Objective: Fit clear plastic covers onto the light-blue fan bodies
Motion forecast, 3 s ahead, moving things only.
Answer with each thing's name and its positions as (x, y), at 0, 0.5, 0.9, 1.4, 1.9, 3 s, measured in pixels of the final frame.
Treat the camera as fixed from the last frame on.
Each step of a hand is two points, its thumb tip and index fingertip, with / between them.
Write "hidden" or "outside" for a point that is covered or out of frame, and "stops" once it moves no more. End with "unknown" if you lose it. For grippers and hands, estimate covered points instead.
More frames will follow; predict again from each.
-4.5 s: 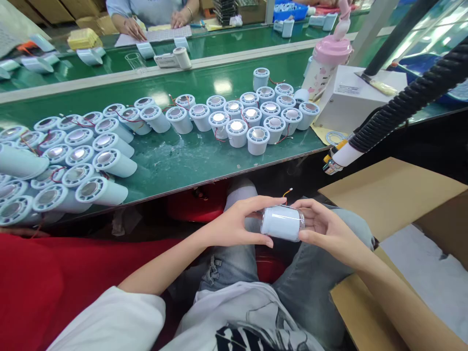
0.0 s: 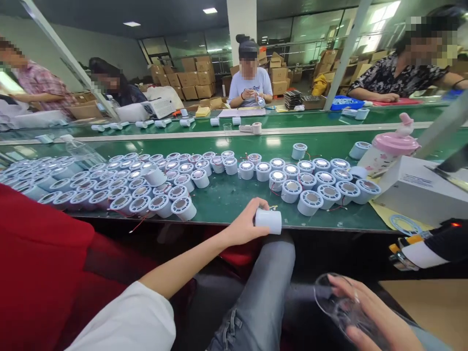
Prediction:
light-blue fan body: (268, 221) (301, 272) (311, 298) (325, 296) (328, 290) (333, 302)
clear plastic cover: hidden (340, 298) (343, 305) (337, 305) (340, 298) (345, 311)
left hand: (271, 226)/(267, 213) (308, 241)/(320, 268) (337, 300)/(339, 302) (335, 327)/(347, 285) (335, 312)/(343, 268) (333, 324)/(353, 280)

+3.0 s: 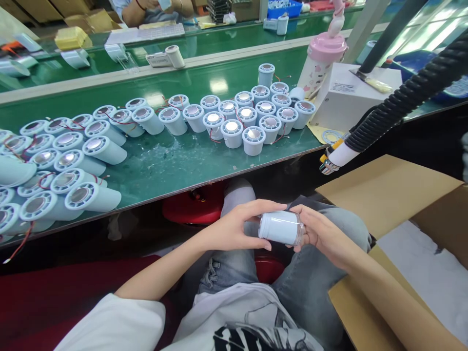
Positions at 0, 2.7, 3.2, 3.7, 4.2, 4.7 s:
light-blue fan body: (279, 227) (284, 60) (284, 60) (284, 60) hidden hidden
clear plastic cover: (287, 229) (284, 61) (284, 61) (284, 61) hidden hidden
light-blue fan body: (92, 197) hidden (69, 200) (238, 223) (268, 220) (276, 223)
left hand: (275, 251)/(288, 208) (196, 61)/(187, 56) (100, 196)/(74, 210) (235, 201)/(243, 210) (282, 245)/(280, 208) (281, 248)/(285, 208)

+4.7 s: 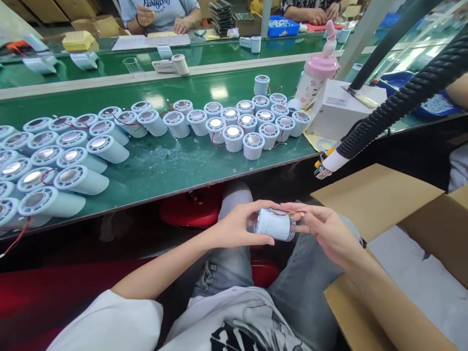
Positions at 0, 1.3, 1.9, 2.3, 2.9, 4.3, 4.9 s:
light-blue fan body: (273, 224) (273, 229) (275, 232) (282, 212) (300, 184) stops
clear plastic cover: (279, 225) (282, 231) (285, 234) (288, 220) (290, 197) (289, 198) (286, 197)
left hand: (278, 247)/(282, 210) (269, 258)/(281, 207) (268, 261)/(283, 213) (277, 232)/(288, 186) (305, 180)/(311, 168) (310, 184)/(313, 175) (305, 187)/(313, 174)
right hand: (295, 218)/(285, 215) (289, 230)/(283, 217) (292, 212)/(279, 237) (297, 206)/(281, 218) (307, 193)/(295, 191) stops

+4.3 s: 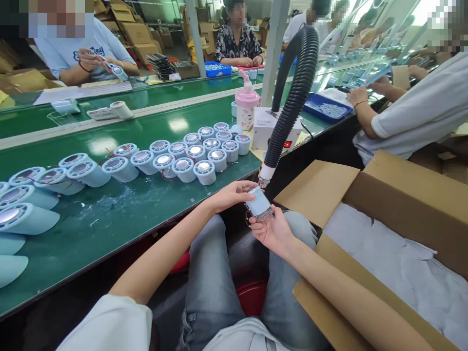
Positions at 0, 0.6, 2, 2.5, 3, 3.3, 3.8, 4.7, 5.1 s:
light-blue fan body: (257, 202) (257, 203) hidden hidden (244, 229) (248, 254) (238, 245) (242, 247) (243, 250)
clear plastic cover: (263, 212) (260, 212) outside hidden hidden hidden hidden hidden hidden
clear plastic cover: hidden hidden hidden hidden (425, 240) (278, 237) (252, 244) (249, 247) (250, 249)

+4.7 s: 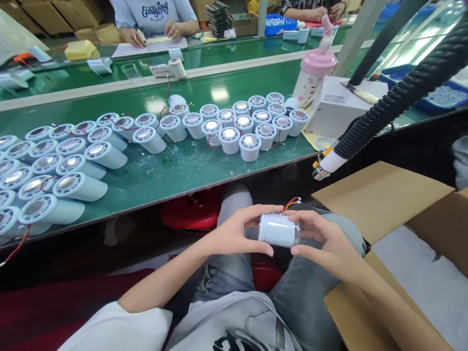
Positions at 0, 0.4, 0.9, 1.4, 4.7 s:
light-blue fan body: (277, 230) (279, 234) (280, 236) (283, 238) hidden
clear plastic cover: (286, 232) (287, 235) (288, 238) (291, 240) hidden
left hand: (276, 259)/(284, 210) (276, 264)/(287, 213) (275, 266)/(288, 216) (277, 269)/(290, 218) unknown
right hand: (290, 248)/(287, 220) (293, 243)/(289, 220) (295, 224)/(287, 226) (294, 215)/(284, 245) (370, 199)/(331, 206)

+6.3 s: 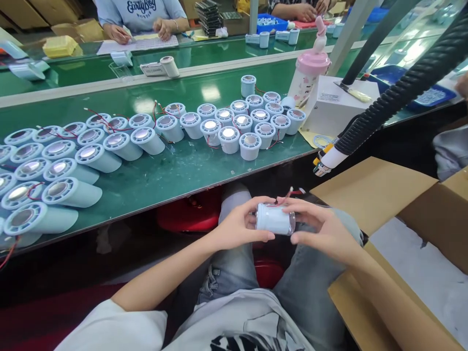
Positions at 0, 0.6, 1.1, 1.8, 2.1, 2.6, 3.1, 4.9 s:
light-blue fan body: (273, 219) (272, 228) (273, 230) (275, 233) (275, 234) (272, 230) (272, 235) (275, 74)
clear plastic cover: (282, 221) (280, 229) (282, 231) (284, 234) (283, 235) (278, 230) (277, 236) (275, 75)
left hand: (277, 239)/(277, 203) (269, 257)/(276, 206) (268, 262)/(277, 209) (267, 265)/(280, 212) (267, 267)/(281, 216) (270, 254)/(272, 210) (262, 264)/(270, 210) (148, 107)/(138, 104)
right hand: (287, 230)/(284, 219) (283, 247)/(281, 217) (287, 236)/(281, 216) (289, 212)/(280, 231) (285, 211)/(274, 246) (291, 242)/(278, 213) (279, 258)/(270, 221) unknown

